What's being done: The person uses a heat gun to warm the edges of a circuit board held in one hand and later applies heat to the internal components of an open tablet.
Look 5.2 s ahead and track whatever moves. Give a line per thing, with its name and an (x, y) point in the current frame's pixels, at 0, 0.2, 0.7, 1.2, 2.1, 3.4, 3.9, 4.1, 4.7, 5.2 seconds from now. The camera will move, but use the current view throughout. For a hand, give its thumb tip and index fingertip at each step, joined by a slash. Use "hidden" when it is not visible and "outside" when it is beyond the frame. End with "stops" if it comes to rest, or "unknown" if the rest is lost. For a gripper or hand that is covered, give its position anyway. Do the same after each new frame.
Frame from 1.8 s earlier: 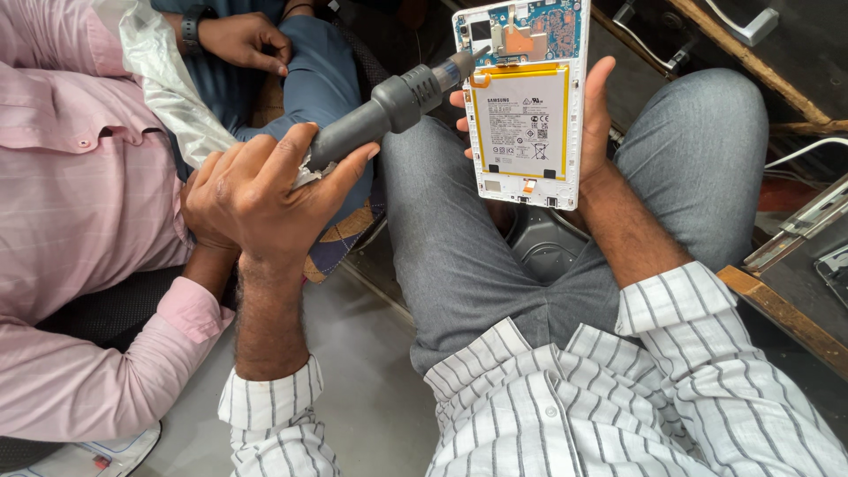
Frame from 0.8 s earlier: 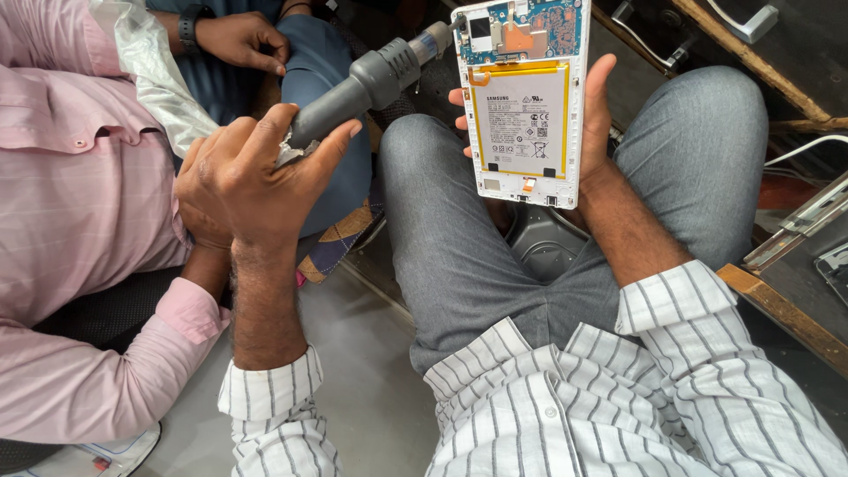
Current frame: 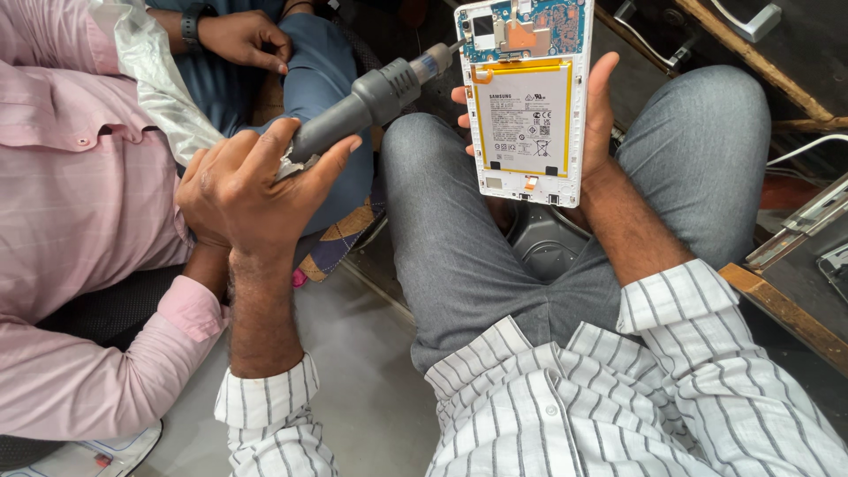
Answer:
grey heat gun: (367, 105) (374, 99) (376, 95) (387, 101) (422, 132) (433, 120) (428, 113) (420, 112) (440, 140) (456, 178)
opened white tablet: (526, 102) (526, 102) (528, 103) (527, 102) (529, 105) (526, 114) (520, 120) (520, 122) (525, 119) (532, 116)
left hand: (347, 144)/(292, 130) (360, 139)/(303, 125) (366, 131)/(303, 120) (373, 140)/(313, 122) (401, 167)/(340, 153) (413, 156)/(346, 139) (405, 151)/(340, 134) (401, 150)/(334, 133) (419, 176)/(353, 154) (434, 213)/(373, 182)
right hand: (622, 62)/(489, 66) (622, 62)/(487, 64) (623, 66)/(491, 63) (623, 65)/(490, 67) (624, 65)/(506, 58) (598, 80)/(493, 90) (563, 99)/(496, 90) (561, 99)/(496, 88) (565, 98)/(497, 90) (583, 91)/(508, 80)

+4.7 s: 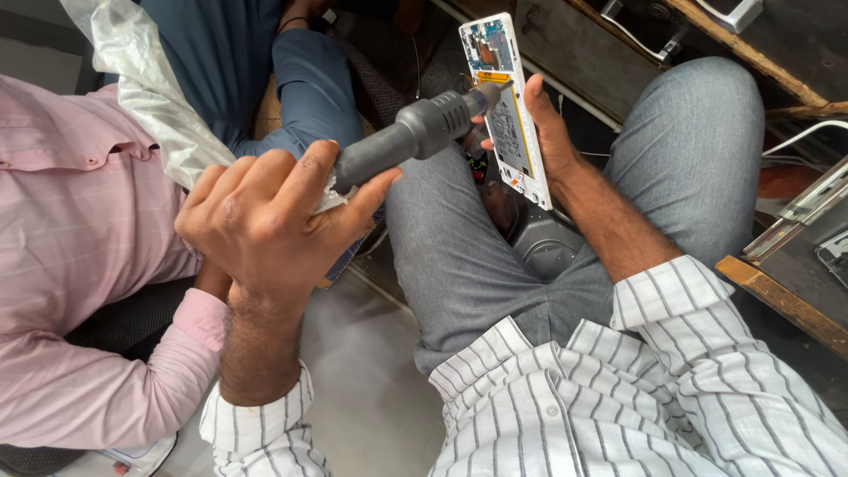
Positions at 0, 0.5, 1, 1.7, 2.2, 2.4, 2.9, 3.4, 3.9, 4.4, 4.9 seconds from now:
grey heat gun: (408, 138) (429, 175) (361, 142) (207, 54) (219, 22) (233, 21) (90, 35) hidden hidden hidden hidden
opened white tablet: (507, 113) (514, 109) (527, 101) (535, 97) (531, 102) (530, 104) (538, 120) (532, 143) (590, 236) (582, 335) (659, 354)
left hand: (390, 175)/(324, 157) (409, 210)/(347, 184) (340, 175)/(279, 149) (249, 213)/(229, 176) (246, 215)/(234, 178) (244, 210)/(233, 176) (240, 213)/(227, 179) (245, 276)/(231, 237) (213, 208)/(198, 169) (370, 344)/(343, 331) (512, 289)/(509, 279)
right hand: (542, 88)/(480, 85) (560, 80)/(490, 74) (606, 61)/(495, 60) (637, 46)/(492, 59) (623, 55)/(487, 60) (619, 56)/(487, 60) (632, 75)/(497, 79) (627, 91)/(483, 103) (709, 218)/(545, 190) (709, 348)/(578, 257) (791, 374)/(650, 291)

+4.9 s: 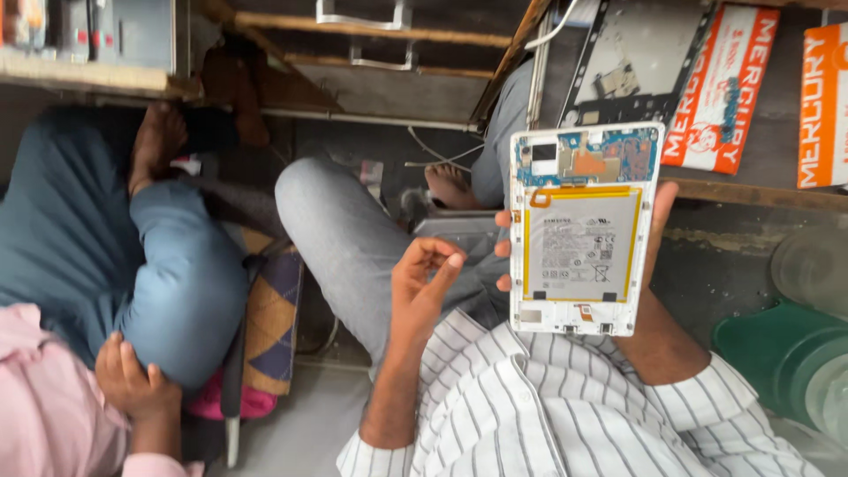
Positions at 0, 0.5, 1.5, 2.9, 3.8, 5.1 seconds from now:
opened white tablet: (580, 231) (612, 242) (589, 208) (672, 193) (800, 178) (793, 180)
left hand: (455, 258)/(450, 252) (455, 270)/(454, 269) (445, 271)/(443, 270) (72, 74)/(115, 69) outside (600, 190)/(589, 201)
right hand: (682, 184)/(534, 185) (714, 188)/(563, 198) (688, 155)/(543, 170) (715, 187)/(627, 120) (796, 188)/(741, 125) outside/(810, 103)

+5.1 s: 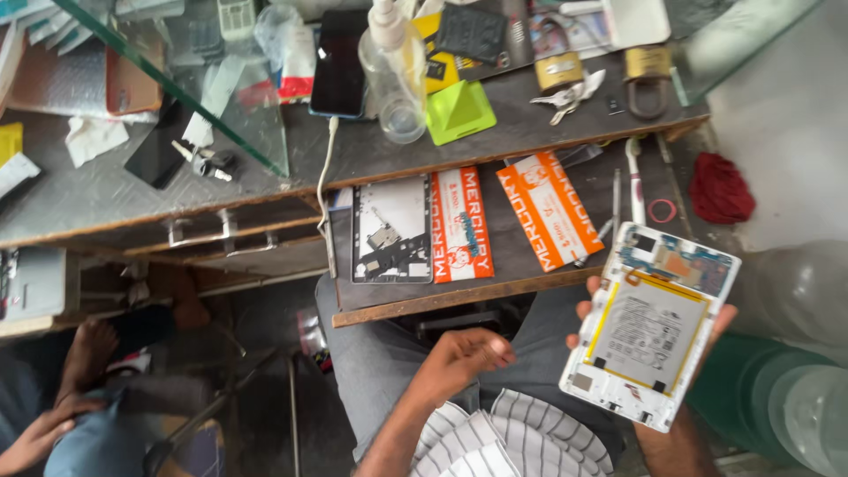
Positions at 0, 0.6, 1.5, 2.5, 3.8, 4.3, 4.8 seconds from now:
opened white tablet: (649, 325) (672, 350) (612, 315) (622, 215) (688, 260) (622, 264) (611, 289)
wood-edged desk drawer: (510, 232) (510, 232) (520, 276) (555, 241) (538, 299) stops
left hand: (506, 354)/(512, 356) (473, 292)/(473, 285) (479, 354)/(473, 329) (526, 343)/(519, 332) (576, 329)/(576, 291) (524, 350)/(516, 328) (539, 370)/(516, 305)
right hand: (745, 315)/(625, 265) (772, 331)/(649, 284) (684, 278)/(572, 258) (672, 151)/(607, 161) (774, 246)/(665, 212) (688, 222)/(630, 209) (666, 243)/(610, 234)

